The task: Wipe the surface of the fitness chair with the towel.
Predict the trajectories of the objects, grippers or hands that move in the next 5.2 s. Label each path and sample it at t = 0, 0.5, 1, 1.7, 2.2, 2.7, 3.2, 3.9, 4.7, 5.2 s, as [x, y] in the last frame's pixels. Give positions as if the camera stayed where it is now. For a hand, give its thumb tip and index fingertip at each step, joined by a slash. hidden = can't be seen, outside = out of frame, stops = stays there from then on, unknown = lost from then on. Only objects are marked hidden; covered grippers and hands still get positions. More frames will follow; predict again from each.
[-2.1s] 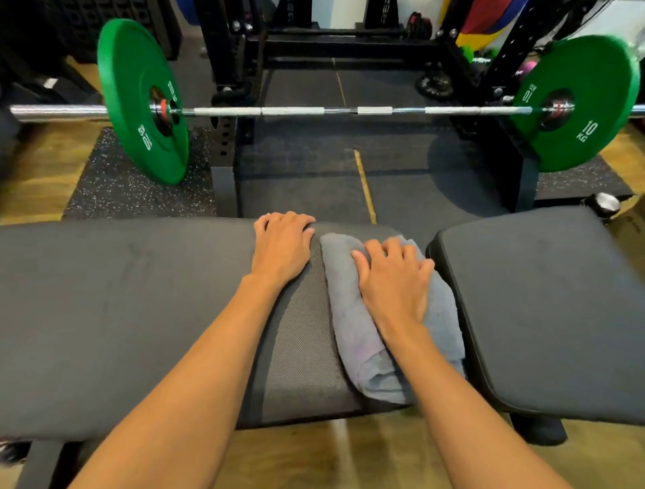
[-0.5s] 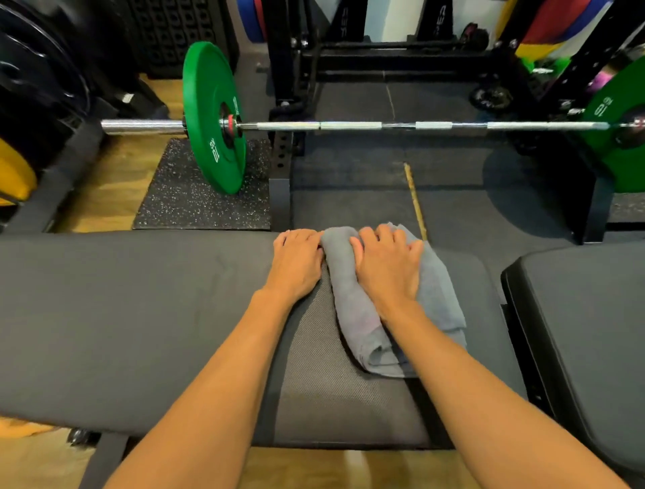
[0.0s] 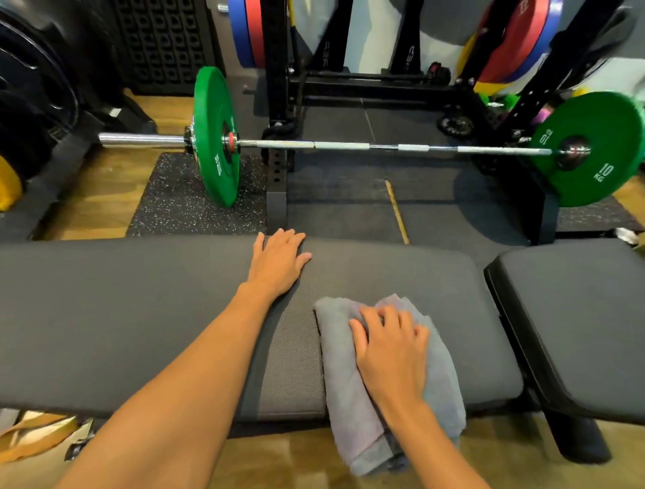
gray towel: [390, 381] [366, 271] [342, 343] [296, 379] [277, 296] [249, 327] [210, 349] [179, 295] [113, 298] [65, 292]
left hand: [308, 251]/[303, 233] [301, 246]/[298, 231] [272, 241]/[271, 232] [211, 244]/[217, 231] [204, 244]/[195, 228] [188, 234]/[194, 228] [125, 253]/[130, 233] [110, 251]/[124, 237] [17, 254]/[42, 242] outside
right hand: [359, 325]/[366, 325] [340, 226]/[349, 230] [312, 280]/[323, 290] [270, 316]/[282, 323] [242, 251]/[257, 251] [220, 266]/[233, 275] [178, 295]/[194, 293] [144, 252]/[163, 250] [70, 254]/[95, 252] [12, 244]/[36, 245]

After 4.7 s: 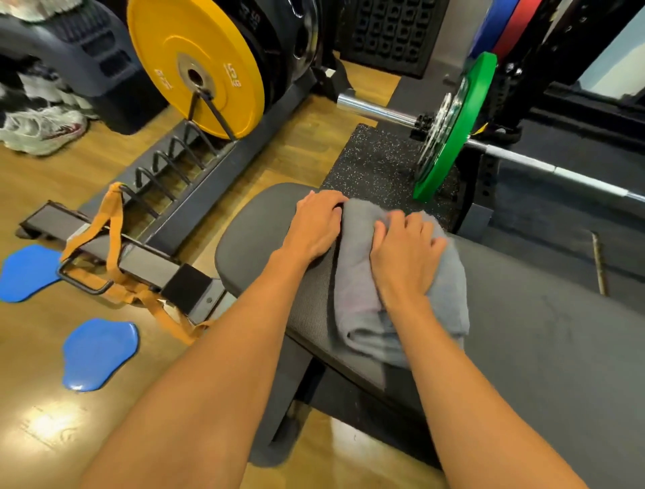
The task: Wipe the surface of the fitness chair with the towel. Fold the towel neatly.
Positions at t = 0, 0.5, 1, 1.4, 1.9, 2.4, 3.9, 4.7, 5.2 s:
gray towel: [400, 282] [355, 256] [295, 337] [290, 227] [333, 260] [337, 254] [328, 248] [368, 132] [367, 144]
left hand: [333, 206]/[347, 200] [297, 185]/[300, 188] [261, 158]/[278, 177] [246, 169]/[228, 159] [315, 210]/[304, 181] [330, 228]/[318, 208] [301, 172]/[312, 180] [290, 87]/[243, 43] [304, 123]/[322, 77]
right hand: [383, 225]/[393, 228] [332, 194]/[342, 200] [270, 276]/[278, 276] [260, 168]/[264, 171] [334, 221]/[340, 195] [396, 214]/[399, 203] [379, 205]/[381, 193] [468, 66]/[485, 21] [437, 100]/[447, 69]

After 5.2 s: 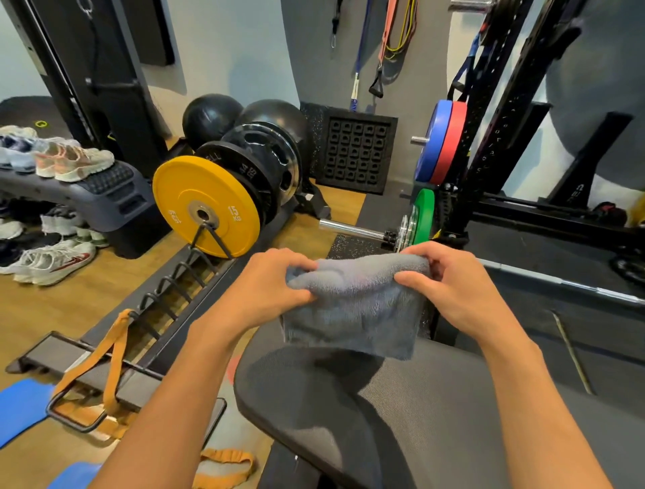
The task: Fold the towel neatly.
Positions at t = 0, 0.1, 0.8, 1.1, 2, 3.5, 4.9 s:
gray towel: [355, 302] [354, 299] [355, 316] [337, 347] [335, 355] outside [300, 344]
left hand: [313, 291]/[321, 261] [314, 281]/[320, 264] [327, 271]/[318, 259] [330, 329]/[322, 307] [328, 327]/[330, 309] outside [275, 312]/[273, 301]
right hand: [393, 276]/[395, 260] [402, 269]/[406, 259] [404, 266]/[405, 265] [341, 324]/[351, 306] [334, 328]/[339, 308] outside [285, 308]/[299, 295]

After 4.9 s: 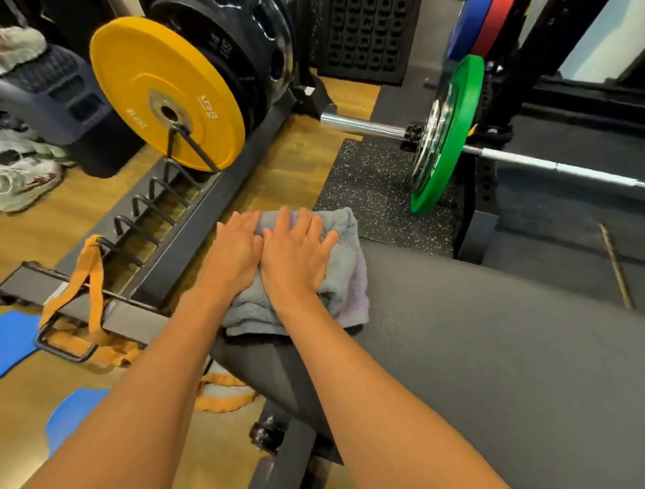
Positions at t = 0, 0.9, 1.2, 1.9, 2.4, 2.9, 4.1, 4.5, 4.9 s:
gray towel: [294, 272] outside outside outside outside outside outside outside outside
left hand: [257, 232]/[255, 218] outside outside outside outside outside outside outside outside
right hand: [269, 226]/[290, 207] outside outside outside outside outside outside outside outside

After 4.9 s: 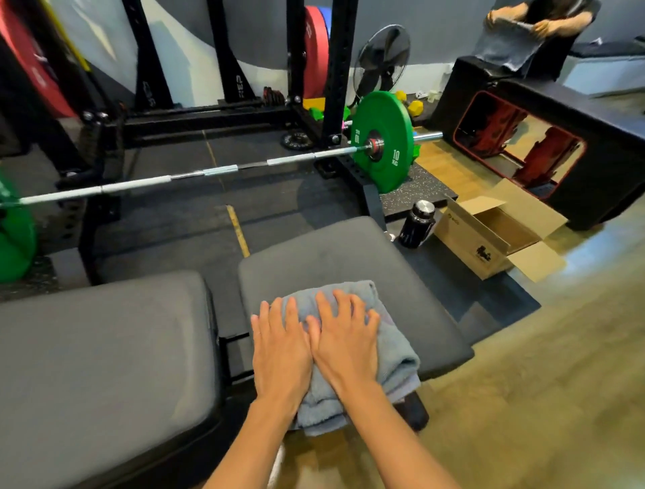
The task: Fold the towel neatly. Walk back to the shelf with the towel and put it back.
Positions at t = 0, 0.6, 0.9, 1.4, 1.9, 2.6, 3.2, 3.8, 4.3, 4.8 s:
gray towel: [341, 353] [287, 270] [300, 261] [392, 294] [389, 299] outside hidden hidden outside outside
left hand: [306, 319]/[288, 297] [255, 241]/[238, 236] [277, 234]/[261, 234] [376, 259]/[358, 247] [367, 270]/[334, 252] outside unknown
right hand: [314, 321]/[323, 305] [262, 240]/[266, 234] [285, 228]/[284, 228] [380, 264]/[391, 247] [402, 255]/[435, 268] outside unknown

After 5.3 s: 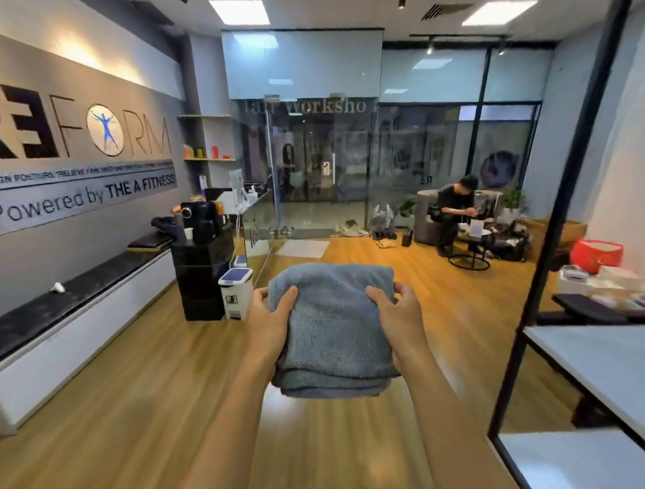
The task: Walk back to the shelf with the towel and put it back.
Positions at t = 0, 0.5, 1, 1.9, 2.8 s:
gray towel: [333, 329] [382, 235] [473, 225] [587, 314] outside
left hand: [295, 285]/[283, 286] [370, 213]/[367, 216] [468, 208]/[466, 212] [612, 305]/[634, 308] outside
right hand: [369, 284]/[382, 281] [404, 218]/[413, 220] [493, 214]/[500, 218] [597, 315]/[596, 325] outside

